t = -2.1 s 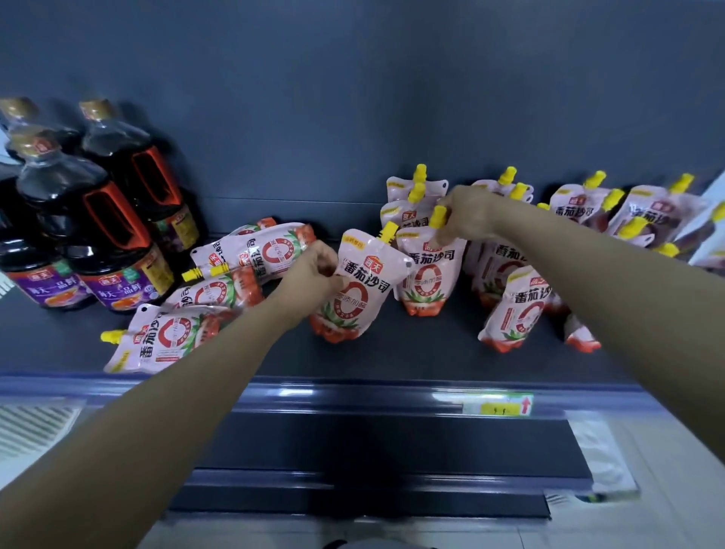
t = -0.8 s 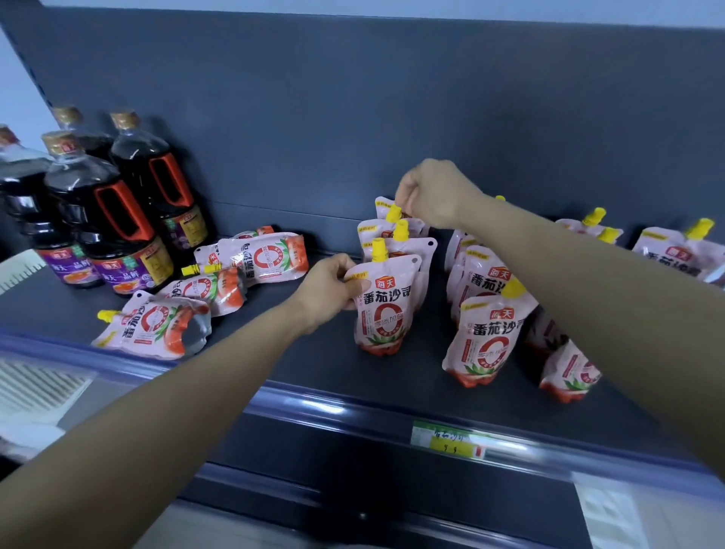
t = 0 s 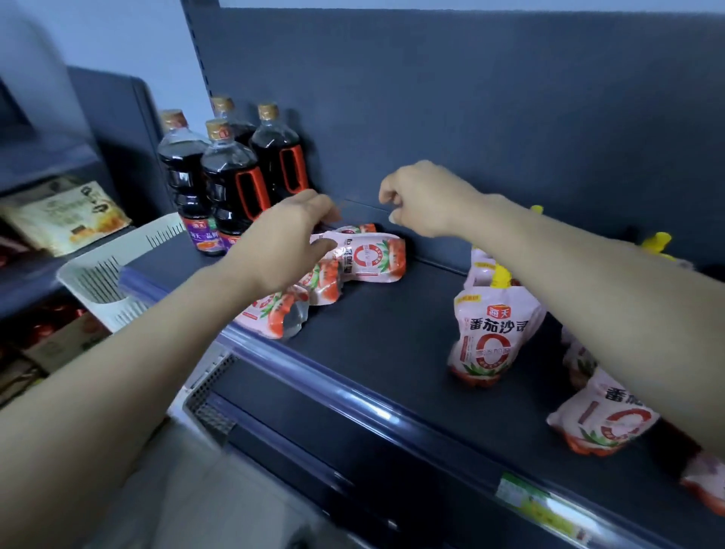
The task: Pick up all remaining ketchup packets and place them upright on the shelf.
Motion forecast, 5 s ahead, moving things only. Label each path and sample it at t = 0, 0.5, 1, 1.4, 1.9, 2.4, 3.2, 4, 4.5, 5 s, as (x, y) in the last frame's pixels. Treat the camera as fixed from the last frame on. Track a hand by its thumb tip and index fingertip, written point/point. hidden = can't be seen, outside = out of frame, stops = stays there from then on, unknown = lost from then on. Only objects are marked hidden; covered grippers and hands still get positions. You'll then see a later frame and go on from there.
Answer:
pink ketchup pouch: (368, 257) (368, 257) (364, 264) (377, 247) (405, 238) (406, 237) (427, 211) stops
pink ketchup pouch: (353, 230) (353, 230) (353, 230) (353, 230) (344, 244) (353, 241) (395, 240) (380, 233) stops
left hand: (332, 240)/(335, 220) (268, 240)/(275, 219) (264, 262)/(270, 247) (294, 252)/(303, 241) (316, 260)/(313, 245) (327, 251)/(318, 238) (402, 226)/(398, 211) (348, 179)/(353, 158) (234, 234)/(225, 215) (242, 302)/(218, 305)
right hand: (398, 212)/(383, 202) (325, 213)/(312, 208) (331, 256)/(330, 235) (364, 220)/(357, 218) (423, 209)/(416, 207) (422, 220)/(428, 214) (471, 190)/(461, 189) (406, 165)/(402, 153) (277, 219)/(280, 205) (272, 268)/(281, 260)

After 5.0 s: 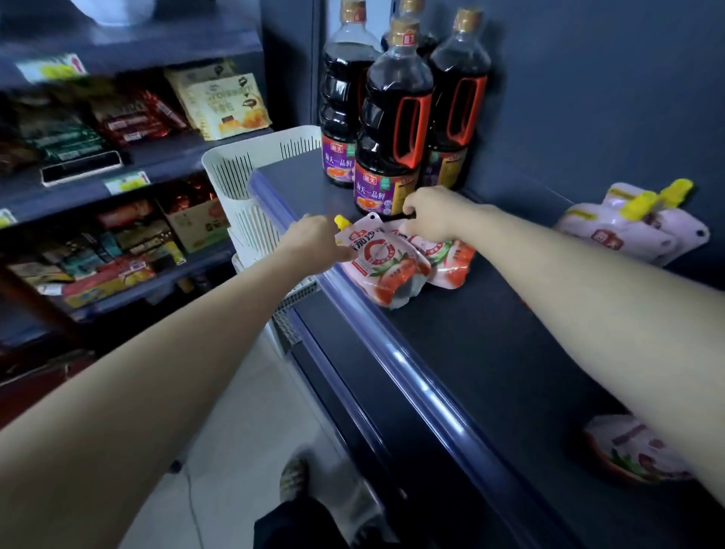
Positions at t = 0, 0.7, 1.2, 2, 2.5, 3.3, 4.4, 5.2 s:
pink ketchup pouch: (442, 256) (438, 256) (469, 259) (559, 274) (547, 223) hidden hidden hidden
pink ketchup pouch: (382, 260) (390, 264) (406, 247) (491, 285) (513, 304) (496, 316) stops
left hand: (358, 252)/(332, 245) (377, 255)/(338, 244) (389, 206)/(392, 193) (489, 254)/(478, 247) (513, 265)/(505, 267) outside unknown
right hand: (400, 225)/(412, 217) (397, 239)/(412, 234) (448, 224)/(470, 211) (607, 258)/(633, 256) (633, 247)/(647, 248) outside unknown

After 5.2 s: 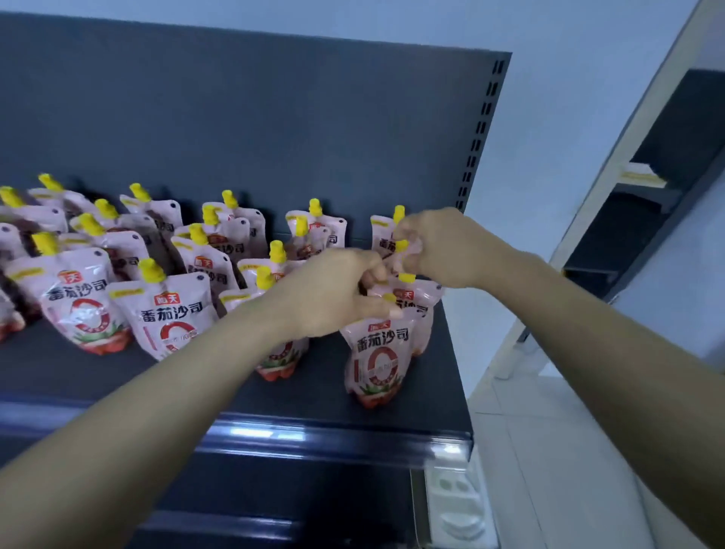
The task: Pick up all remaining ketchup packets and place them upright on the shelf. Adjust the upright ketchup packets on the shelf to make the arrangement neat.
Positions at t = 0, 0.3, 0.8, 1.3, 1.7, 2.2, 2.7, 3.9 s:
pink ketchup pouch: (379, 354) (382, 356) (391, 374) (389, 374) (386, 372) stops
pink ketchup pouch: (415, 308) (412, 310) (406, 306) (408, 307) (409, 304) (406, 306) (395, 300) (394, 303)
left hand: (400, 311)/(382, 289) (364, 329)/(348, 328) (389, 340)/(397, 334) (391, 339)/(384, 336) (387, 336)/(362, 337) (391, 333)/(386, 345) (377, 340)/(377, 351) (375, 290)/(366, 295)
right hand: (400, 261)/(402, 248) (408, 281)/(414, 294) (402, 286)/(414, 287) (408, 281)/(406, 268) (400, 265)/(398, 254) (394, 274)/(407, 283) (385, 263)/(404, 285) (395, 253)/(427, 248)

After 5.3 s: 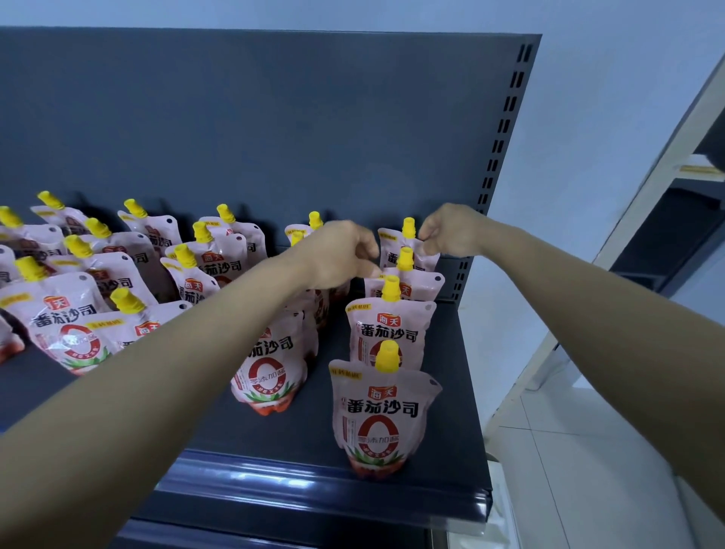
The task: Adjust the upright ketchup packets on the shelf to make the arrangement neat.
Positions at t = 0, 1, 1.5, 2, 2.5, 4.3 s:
pink ketchup pouch: (408, 285) (411, 278) (388, 286) stops
pink ketchup pouch: (406, 246) (407, 244) (395, 247) stops
pink ketchup pouch: (268, 364) (268, 364) (268, 364) (268, 364) (268, 364) (257, 402)
pink ketchup pouch: (304, 317) (304, 317) (304, 317) (304, 317) (304, 317) (285, 308)
left hand: (382, 267)/(376, 260) (383, 273)/(368, 268) (387, 244)/(377, 250) (375, 389)/(370, 379) (383, 390)/(365, 395) (244, 355)/(257, 366)
right hand: (420, 249)/(425, 243) (436, 240)/(426, 236) (392, 235)/(406, 252) (406, 314)/(431, 314) (410, 317)/(438, 319) (292, 298)/(313, 299)

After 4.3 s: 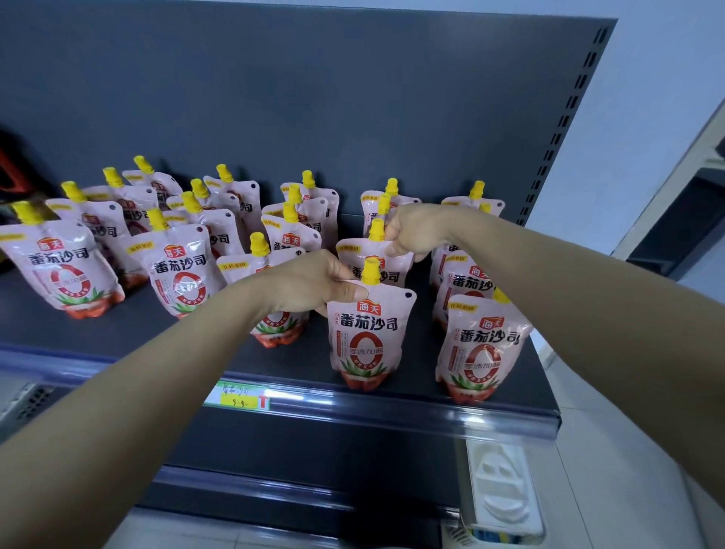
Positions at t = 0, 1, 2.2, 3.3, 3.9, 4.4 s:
pink ketchup pouch: (382, 224) (382, 224) (387, 229) (386, 235) stops
left hand: (364, 291)/(373, 301) (351, 244)/(360, 238) (359, 249)/(343, 247) (365, 211)/(368, 212) (367, 214)/(359, 216) (378, 212)/(359, 208)
right hand: (391, 248)/(401, 253) (416, 193)/(403, 199) (391, 226)/(408, 219) (387, 194)/(397, 198) (393, 188)/(395, 196) (395, 186)/(407, 191)

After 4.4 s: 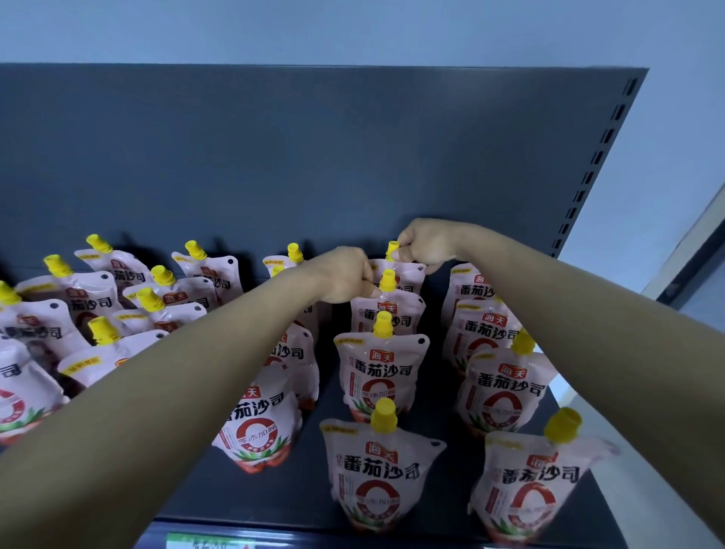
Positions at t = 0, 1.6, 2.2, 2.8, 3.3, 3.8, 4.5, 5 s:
pink ketchup pouch: (256, 421) (256, 421) (256, 421) (248, 444) (241, 465) stops
pink ketchup pouch: (294, 357) (294, 357) (294, 357) (274, 363) (251, 369) (234, 380) (272, 366) (267, 366)
pink ketchup pouch: (287, 290) (287, 290) (287, 290) (287, 290) (287, 290) (287, 290) (306, 300) (310, 304)
left hand: (379, 291)/(357, 295) (396, 372)/(383, 376) (260, 365)/(254, 335) unknown
right hand: (396, 256)/(412, 264) (406, 258)/(401, 264) (328, 283)/(317, 288) unknown

